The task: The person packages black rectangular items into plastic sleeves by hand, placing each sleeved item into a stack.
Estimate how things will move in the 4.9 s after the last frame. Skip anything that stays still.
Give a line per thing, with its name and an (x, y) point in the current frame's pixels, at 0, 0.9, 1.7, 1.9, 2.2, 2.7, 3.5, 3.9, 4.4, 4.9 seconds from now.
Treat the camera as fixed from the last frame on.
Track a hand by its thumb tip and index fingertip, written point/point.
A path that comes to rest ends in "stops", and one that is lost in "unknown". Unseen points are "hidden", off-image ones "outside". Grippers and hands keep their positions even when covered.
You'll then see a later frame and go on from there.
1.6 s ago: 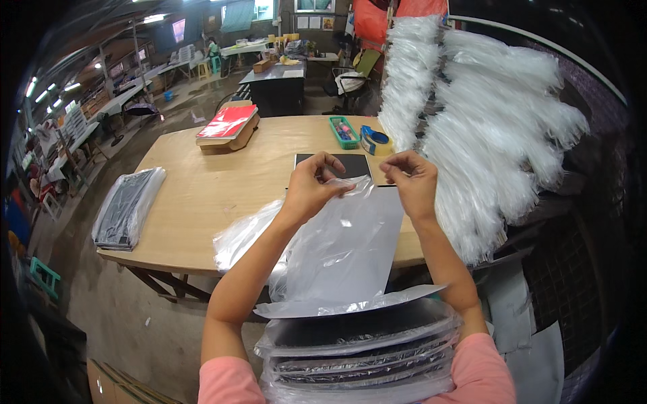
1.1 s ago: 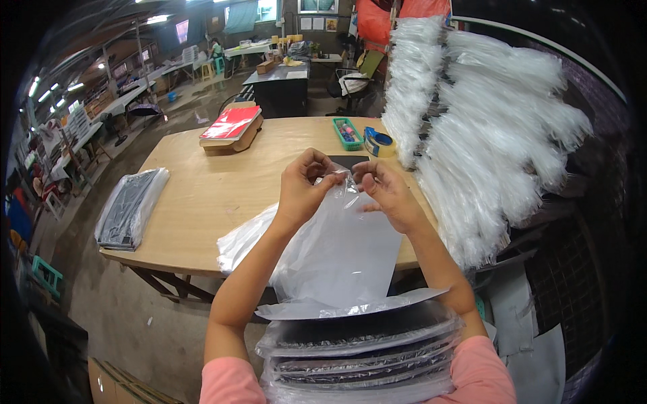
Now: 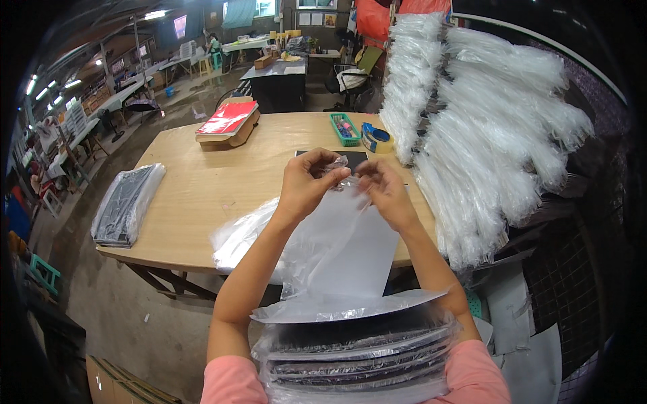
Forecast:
clear plastic sleeve: (318, 234) (346, 233) (335, 246) (342, 235) (339, 236) (345, 232) (348, 256) (350, 250) (349, 254) (309, 283)
left hand: (348, 175)/(340, 165) (304, 224)/(294, 199) (333, 207)/(326, 191) (334, 199)/(321, 195) (302, 190)/(298, 188) (262, 185)/(250, 192) (372, 195)/(364, 161) (370, 192)/(366, 173) (355, 174)/(358, 183) (293, 216)/(322, 225)
right hand: (359, 177)/(359, 177) (357, 212)/(359, 183) (365, 204)/(361, 195) (369, 185)/(372, 184) (371, 201)/(377, 199) (393, 198)/(395, 192) (389, 187)/(388, 180) (389, 181)/(387, 175) (380, 194)/(376, 187) (414, 281)/(404, 281)

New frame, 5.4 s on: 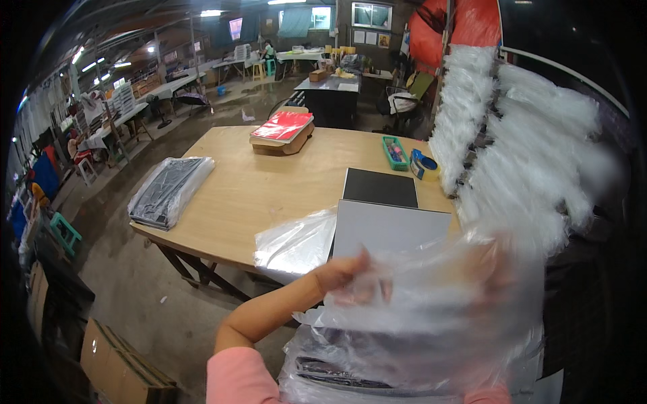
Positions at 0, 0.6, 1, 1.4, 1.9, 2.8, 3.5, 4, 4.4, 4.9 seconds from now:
clear plastic sleeve: (445, 298) (408, 249) (398, 234) (402, 262) (389, 337) (370, 324) stops
gray-faced rectangular sheet: (386, 242) (386, 242) (395, 252) (397, 275) (386, 338) (370, 326) stops
left hand: (325, 222)/(357, 234) (339, 228)/(349, 217) (323, 244)/(345, 209) (341, 250)/(343, 261) (328, 303)/(328, 309) (265, 234)/(263, 227) (271, 240)/(265, 220) (257, 232)/(245, 205) (276, 243)/(276, 228) (301, 246)/(293, 229)
right hand: (455, 317)/(447, 315) (463, 274)/(459, 270) (454, 243)/(455, 222) (461, 262)/(453, 264) (419, 325)/(417, 327) (384, 258)/(395, 244) (293, 228)/(296, 224) (298, 260)/(287, 230) (285, 236)/(289, 218) (293, 218)/(289, 217)

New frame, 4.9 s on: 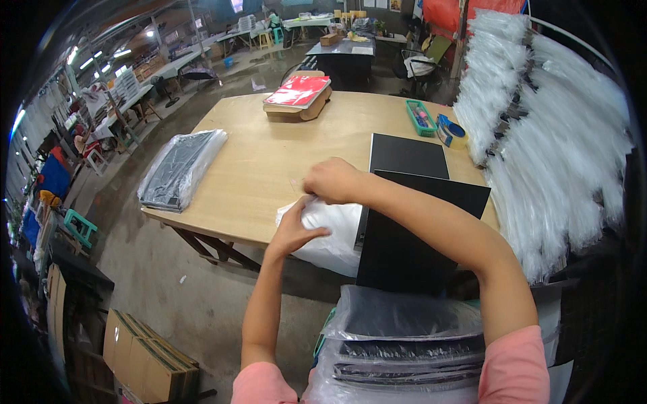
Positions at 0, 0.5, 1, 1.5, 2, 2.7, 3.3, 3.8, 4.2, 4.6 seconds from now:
black rectangular sheet: (417, 237) (417, 237) (417, 237) (417, 237) (417, 237) (417, 237) (420, 235) (421, 267) (420, 267) (422, 299)
clear plastic sleeve: (323, 227) (323, 227) (323, 223) (326, 221) (314, 225) (427, 265) (423, 230) (427, 255) (438, 254) (422, 291)
left hand: (326, 223)/(316, 204) (300, 215)/(290, 194) (303, 205)/(299, 204) (296, 180)/(301, 201) (265, 169)/(277, 178) (381, 251)/(391, 248) (369, 200)/(378, 173) (369, 226)/(370, 233) (368, 277)/(375, 275) (356, 267)/(361, 277)
right hand: (317, 193)/(312, 192) (311, 221)/(306, 199) (323, 181)/(323, 180) (311, 192)/(315, 184) (343, 241)/(347, 253) (498, 274)/(475, 280) (490, 213)/(491, 193) (498, 243)/(494, 240) (476, 273)/(466, 264) (501, 290)/(490, 280)

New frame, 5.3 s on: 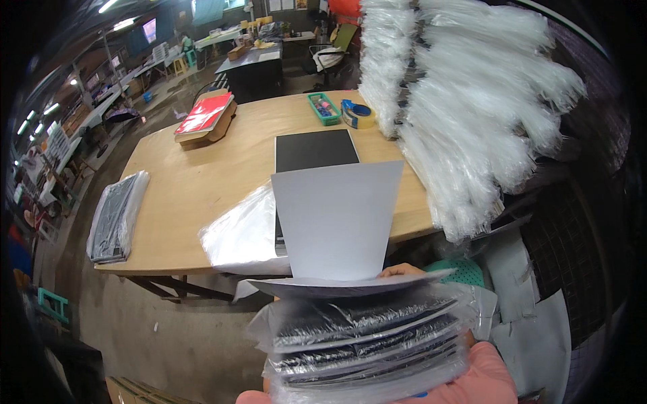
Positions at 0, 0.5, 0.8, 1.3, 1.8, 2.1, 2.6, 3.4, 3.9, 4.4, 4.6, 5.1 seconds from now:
black rectangular sheet: (354, 288) (350, 296) (356, 292) (368, 272) (350, 296) stops
clear plastic sleeve: (349, 286) (346, 294) (351, 290) (362, 268) (347, 294) stops
clear plastic sleeve: (241, 232) (241, 232) (241, 232) (241, 232) (312, 198) (342, 201) (336, 201) (332, 240) (322, 233) (318, 237) (332, 269) (319, 261)
left hand: (290, 275)/(293, 284) (288, 279)/(286, 287) (288, 280)/(287, 286) (273, 275)/(273, 290) (262, 137)/(283, 172) (332, 181)/(322, 166) (300, 144)/(300, 155) (349, 198)/(334, 192) (336, 186)/(316, 162) (315, 183)/(318, 183) (336, 242)/(335, 250) (264, 226)/(282, 225)
right hand: (390, 283)/(383, 282) (398, 275)/(391, 274) (386, 271)/(386, 267) (393, 272)/(393, 265) (342, 206)/(346, 166) (377, 179)/(376, 177) (363, 152)/(362, 148) (365, 191)/(363, 187) (352, 193)/(353, 184) (355, 204)/(354, 212) (384, 205)/(381, 218) (390, 245)/(381, 253)

